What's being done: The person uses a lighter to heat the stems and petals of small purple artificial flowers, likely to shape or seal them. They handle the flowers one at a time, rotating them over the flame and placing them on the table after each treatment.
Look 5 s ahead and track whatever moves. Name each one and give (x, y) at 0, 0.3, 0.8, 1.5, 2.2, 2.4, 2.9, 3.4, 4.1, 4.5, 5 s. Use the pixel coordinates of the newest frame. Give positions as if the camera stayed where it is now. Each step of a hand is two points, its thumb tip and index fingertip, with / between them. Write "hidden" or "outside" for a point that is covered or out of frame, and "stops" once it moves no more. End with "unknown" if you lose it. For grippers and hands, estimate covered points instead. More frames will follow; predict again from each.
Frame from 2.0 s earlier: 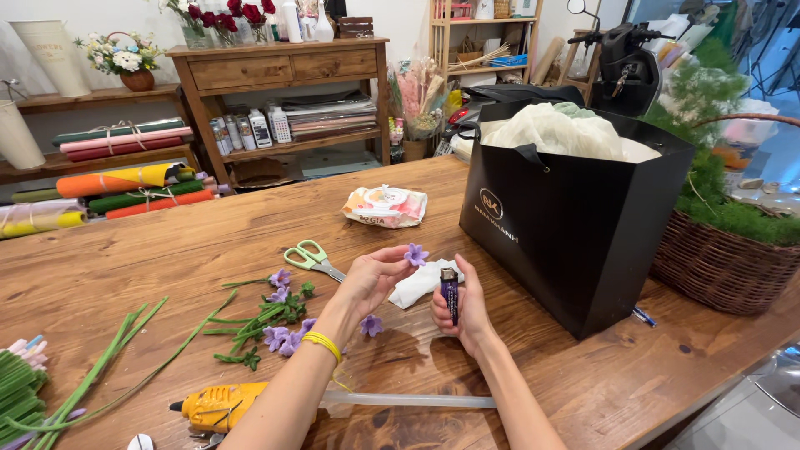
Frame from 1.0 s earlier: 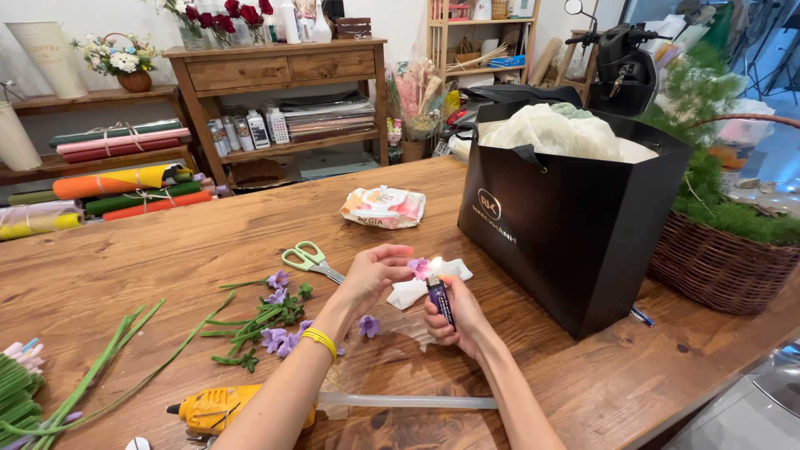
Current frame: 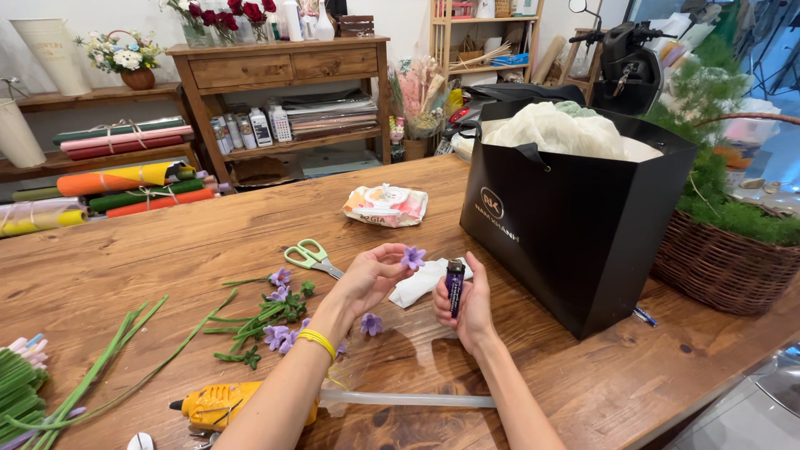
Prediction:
purple lighter: (455, 288) (454, 292) (442, 300) (473, 277) (452, 274) (452, 275) (453, 287) (449, 282) (447, 274) (458, 282) (464, 288)
small purple artificial flower: (412, 257) (415, 259) (422, 257) (344, 291) hidden hidden hidden hidden (345, 290) stops
small purple artificial flower: (371, 324) (371, 324) (371, 324) (371, 324) (371, 324) (376, 323) (408, 269) (416, 224) (438, 214) (407, 202) (434, 259)
left hand: (410, 265)/(411, 248) (416, 271)/(417, 249) (417, 269)/(420, 253) (339, 293)/(345, 280) (357, 329)/(376, 312) (367, 334)/(383, 315) (404, 270)/(407, 263) (409, 226)/(411, 212) (430, 220)/(434, 215) (397, 204)/(396, 197) (426, 262)/(426, 253)
right hand: (470, 251)/(442, 294) (463, 261)/(451, 298) (444, 269)/(436, 308) (443, 272)/(446, 266) (444, 268)/(438, 264) (445, 264)/(434, 267) (467, 250)/(441, 293) (476, 249)/(439, 287) (492, 249)/(439, 270) (479, 247)/(448, 288) (474, 256)/(459, 294)

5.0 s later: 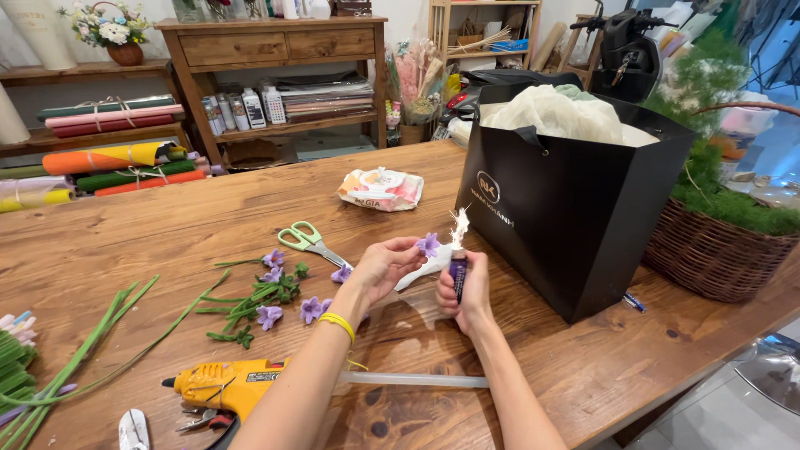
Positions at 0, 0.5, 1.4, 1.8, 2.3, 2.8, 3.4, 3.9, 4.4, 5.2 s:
small purple artificial flower: (429, 245) (442, 231) (419, 233) (427, 233) (428, 241) (429, 243) (421, 237) (430, 234) (428, 238) (421, 232)
left hand: (421, 248)/(420, 239) (435, 233)/(437, 228) (412, 238)/(411, 225) (418, 239)/(416, 229) (422, 242)/(425, 232) (420, 241)/(424, 236) (416, 245)/(415, 228) (419, 241)/(416, 227) (420, 244)/(416, 228) (415, 236)/(413, 228)
right hand: (469, 243)/(452, 280) (462, 251)/(451, 285) (469, 234)/(443, 281) (454, 235)/(439, 284) (469, 247)/(454, 280) (455, 251)/(443, 286) (480, 237)/(441, 280) (460, 238)/(443, 282) (456, 251)/(442, 285) (484, 235)/(446, 273)

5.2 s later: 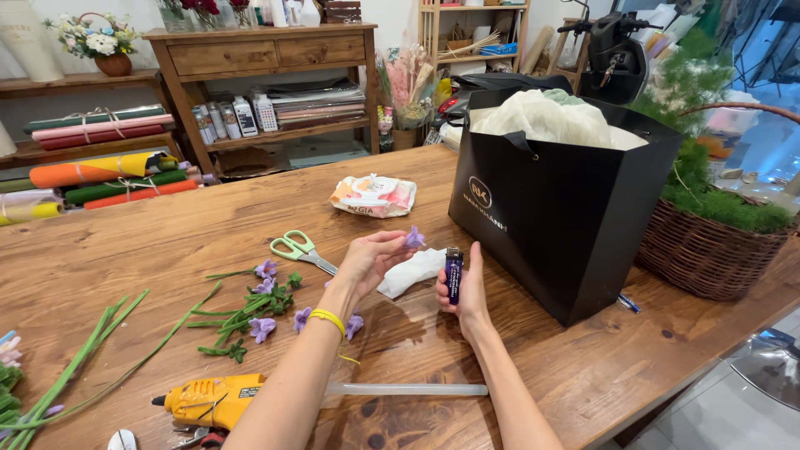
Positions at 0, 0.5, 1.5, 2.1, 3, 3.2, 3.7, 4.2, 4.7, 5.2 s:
purple lighter: (454, 276) (452, 281) (455, 275) (446, 283) (449, 277) (444, 280) (445, 285) (453, 281) (439, 289) (450, 271)
left hand: (408, 242)/(406, 234) (412, 255)/(408, 235) (408, 249)/(406, 234) (414, 258)/(412, 238) (404, 244)/(401, 229) (408, 249)/(406, 233) (409, 256)/(406, 236) (410, 257)/(405, 235) (406, 255)/(400, 233) (402, 247)/(403, 233)
right hand: (477, 239)/(440, 279) (461, 251)/(445, 286) (485, 239)/(441, 276) (455, 255)/(439, 288) (470, 241)/(436, 277) (453, 246)/(433, 284) (453, 244)/(436, 292) (461, 252)/(444, 285) (449, 253)/(431, 297) (445, 264)/(434, 264)

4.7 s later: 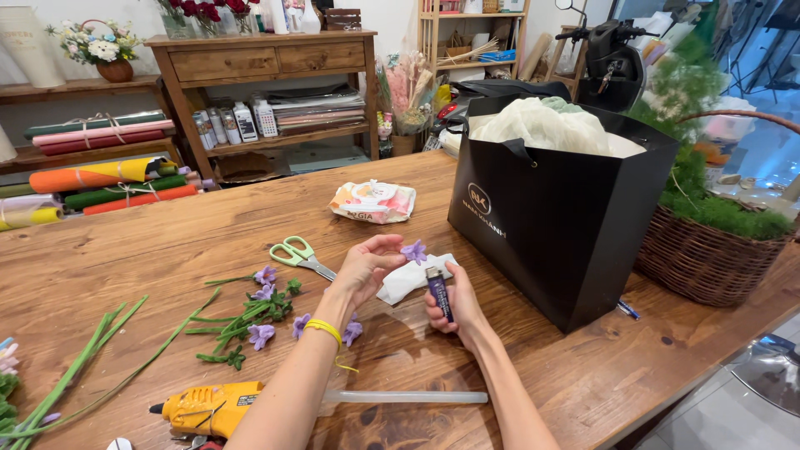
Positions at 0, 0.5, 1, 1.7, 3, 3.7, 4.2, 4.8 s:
purple lighter: (439, 294) (450, 276) (447, 284) (434, 291) (439, 293) (439, 285) (437, 286) (431, 286)
small purple artificial flower: (414, 251) (408, 246) (405, 244) (415, 260) (410, 261) (372, 287) (359, 275) (359, 275)
left hand: (406, 260)/(400, 237) (402, 251)/(403, 237) (395, 246)/(401, 241) (406, 257)/(409, 248) (401, 265)/(400, 242) (365, 280)/(371, 274) (317, 226)/(324, 215) (273, 265)/(283, 261)
right hand: (449, 258)/(432, 301) (446, 269)/(434, 269) (455, 247)/(437, 291) (438, 261)/(428, 300) (443, 263)/(431, 298) (411, 289)/(413, 289) (410, 289)/(412, 290) (407, 291)/(411, 300)

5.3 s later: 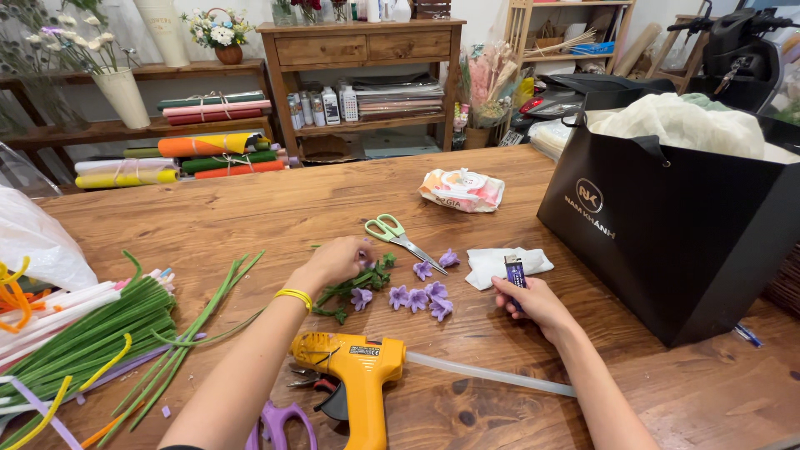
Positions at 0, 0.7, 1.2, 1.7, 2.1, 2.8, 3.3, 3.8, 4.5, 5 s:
purple lighter: (515, 280) (514, 280) (517, 278) (549, 282) (552, 284) (550, 286) (531, 287) (528, 291) (543, 286) (534, 287)
small purple artificial flower: (362, 261) hidden hidden (498, 214) (517, 239) (516, 247) stops
left hand: (364, 265)/(373, 263) (348, 271)/(357, 270) (330, 218)/(335, 220) (492, 210)/(489, 205) (507, 246)/(507, 242) (508, 252)/(506, 241) (507, 248)/(508, 247) (502, 249)/(501, 240) (506, 246)/(502, 231) (506, 250)/(505, 234)
right hand: (493, 280)/(493, 293) (490, 287)/(490, 290) (493, 281)/(493, 287) (569, 247)/(541, 290) (577, 250)/(544, 292) (565, 257)/(542, 293) (541, 259)/(525, 297) (534, 260)/(523, 300) (550, 249)/(533, 293) (545, 260)/(529, 294)

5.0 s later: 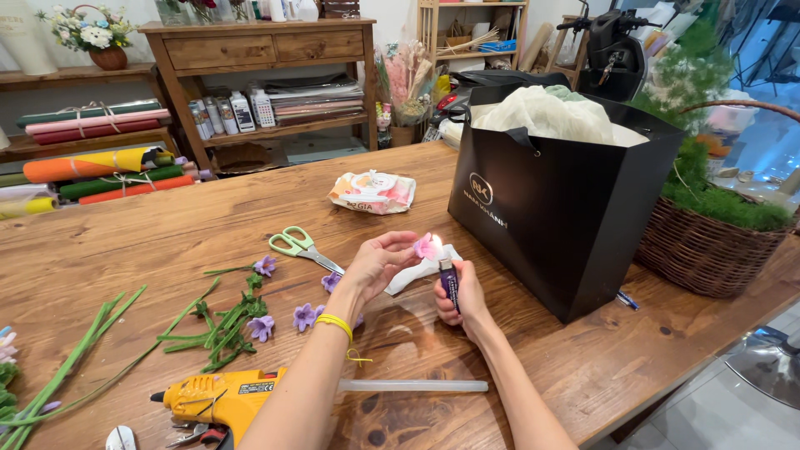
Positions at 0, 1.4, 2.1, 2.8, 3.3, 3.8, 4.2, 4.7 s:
purple lighter: (449, 284) (456, 281) (440, 287) (456, 280) (444, 288) (445, 289) (453, 272) (466, 277)
small purple artificial flower: (425, 247) (421, 248) (422, 251) (419, 243) (424, 253) (416, 249) (407, 242) (423, 243)
right hand: (456, 256)/(444, 292) (465, 255)/(450, 288) (444, 258)/(437, 297) (470, 242)/(446, 286) (448, 257)/(440, 296) (449, 257)/(439, 297) (478, 240)/(439, 273) (475, 251)/(458, 283)

